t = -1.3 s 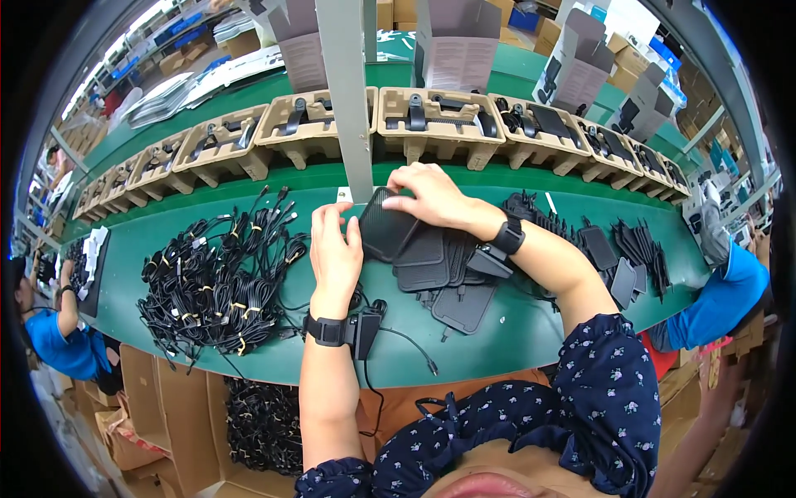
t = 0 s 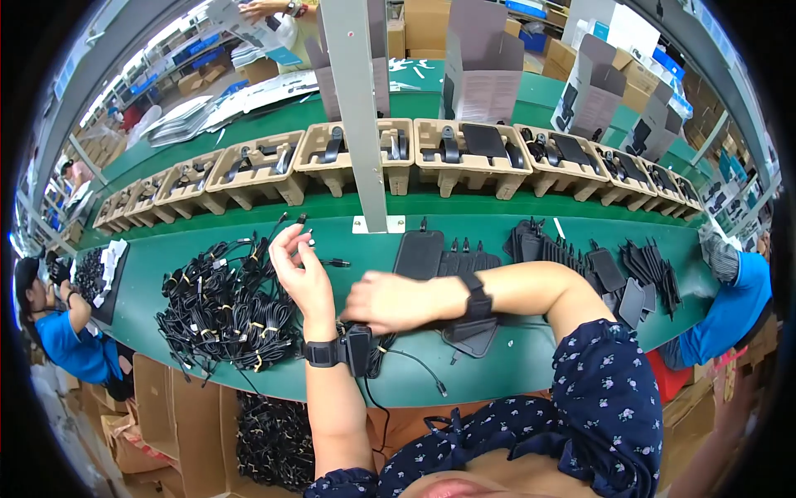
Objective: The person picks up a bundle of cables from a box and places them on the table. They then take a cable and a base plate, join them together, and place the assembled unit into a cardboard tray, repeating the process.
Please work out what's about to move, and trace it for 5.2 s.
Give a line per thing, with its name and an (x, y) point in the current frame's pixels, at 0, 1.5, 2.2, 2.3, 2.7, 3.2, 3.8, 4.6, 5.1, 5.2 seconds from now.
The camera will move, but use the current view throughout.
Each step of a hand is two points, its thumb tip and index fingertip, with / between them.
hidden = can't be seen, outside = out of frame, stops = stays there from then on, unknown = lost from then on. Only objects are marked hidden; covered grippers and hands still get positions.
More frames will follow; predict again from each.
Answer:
coiled black cable: hidden (375, 176) (374, 177) (373, 183) (331, 261) (334, 265) (413, 151) hidden hidden hidden
left hand: (307, 243)/(301, 227) (355, 242)/(357, 236) (369, 258)/(378, 268) (368, 256)/(377, 264) (341, 244)/(346, 247) (343, 258)/(337, 238) (325, 254)/(330, 235) (316, 256)/(322, 243) (323, 256)/(327, 243) (322, 254)/(327, 241)
right hand: (371, 321)/(354, 308) (393, 188)/(397, 169) (390, 192)/(394, 172) (387, 200)/(389, 179) (357, 265)/(347, 248) (337, 280)/(323, 238) (420, 163)/(425, 140) (452, 129)/(456, 128) (454, 135)/(464, 130) (457, 134)/(465, 126)

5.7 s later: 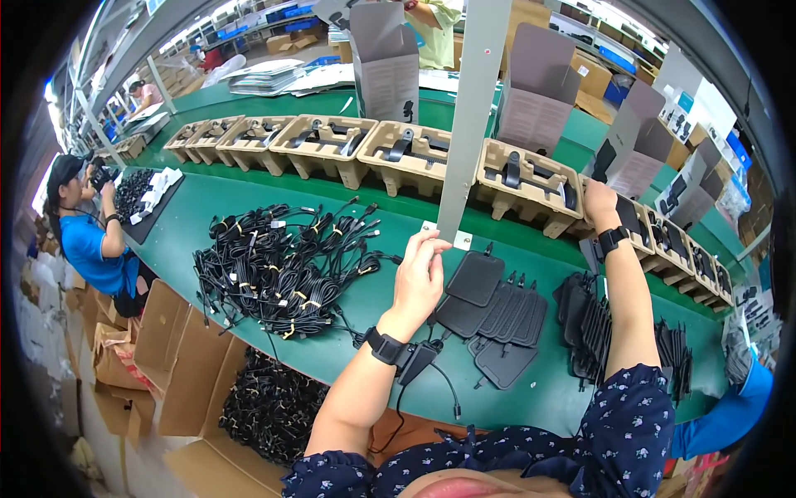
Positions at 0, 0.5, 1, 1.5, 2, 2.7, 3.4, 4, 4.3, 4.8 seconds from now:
black rectangular base plate: (475, 278) (475, 278) (476, 281) (535, 198) (579, 178) (611, 210) stops
coiled black cable: (434, 346) (434, 346) (434, 346) (434, 346) (434, 346) (434, 346) (456, 252) (468, 235) (476, 283) (470, 281)
left hand: (437, 258)/(448, 247) (433, 249)/(442, 242) (434, 254)/(444, 245) (433, 255)/(442, 246) (431, 257)/(439, 247) (390, 233)/(393, 217) (398, 223)/(407, 208) (462, 260)/(468, 252) (464, 267)/(475, 277) (459, 269)/(462, 286)
right hand: (590, 186)/(593, 184) (600, 189)/(601, 185) (477, 298)/(471, 257) (537, 203)/(549, 185) (583, 175)/(589, 174) (440, 324)/(430, 294) (452, 270)/(451, 249) (469, 253)/(465, 245) (464, 268)/(473, 225) (472, 293)/(467, 260)

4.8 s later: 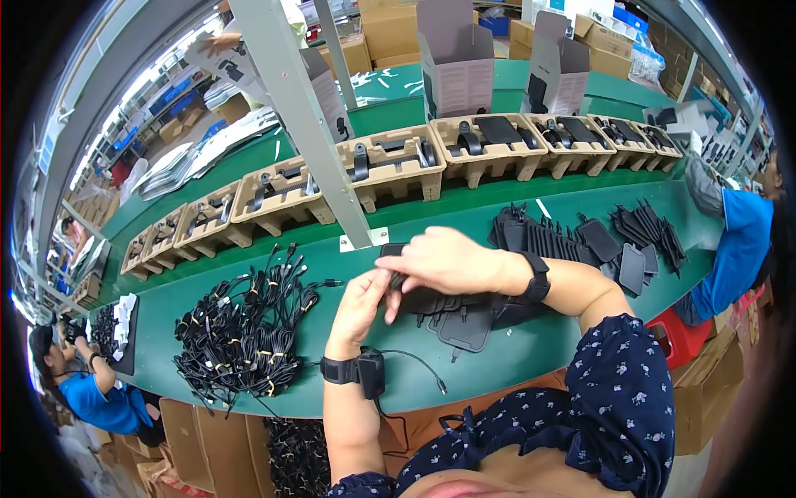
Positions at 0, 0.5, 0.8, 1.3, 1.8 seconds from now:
coiled black cable: (397, 279) (464, 120) (458, 123) (450, 126) hidden
left hand: (386, 269)/(401, 283) (395, 269)/(402, 269) (386, 269)/(385, 262) (401, 290)/(388, 262) (402, 290)/(388, 261)
right hand: (411, 287)/(389, 258) (460, 113)/(472, 112) (457, 119)/(462, 120) (455, 131)/(460, 126) (462, 133)/(464, 128)

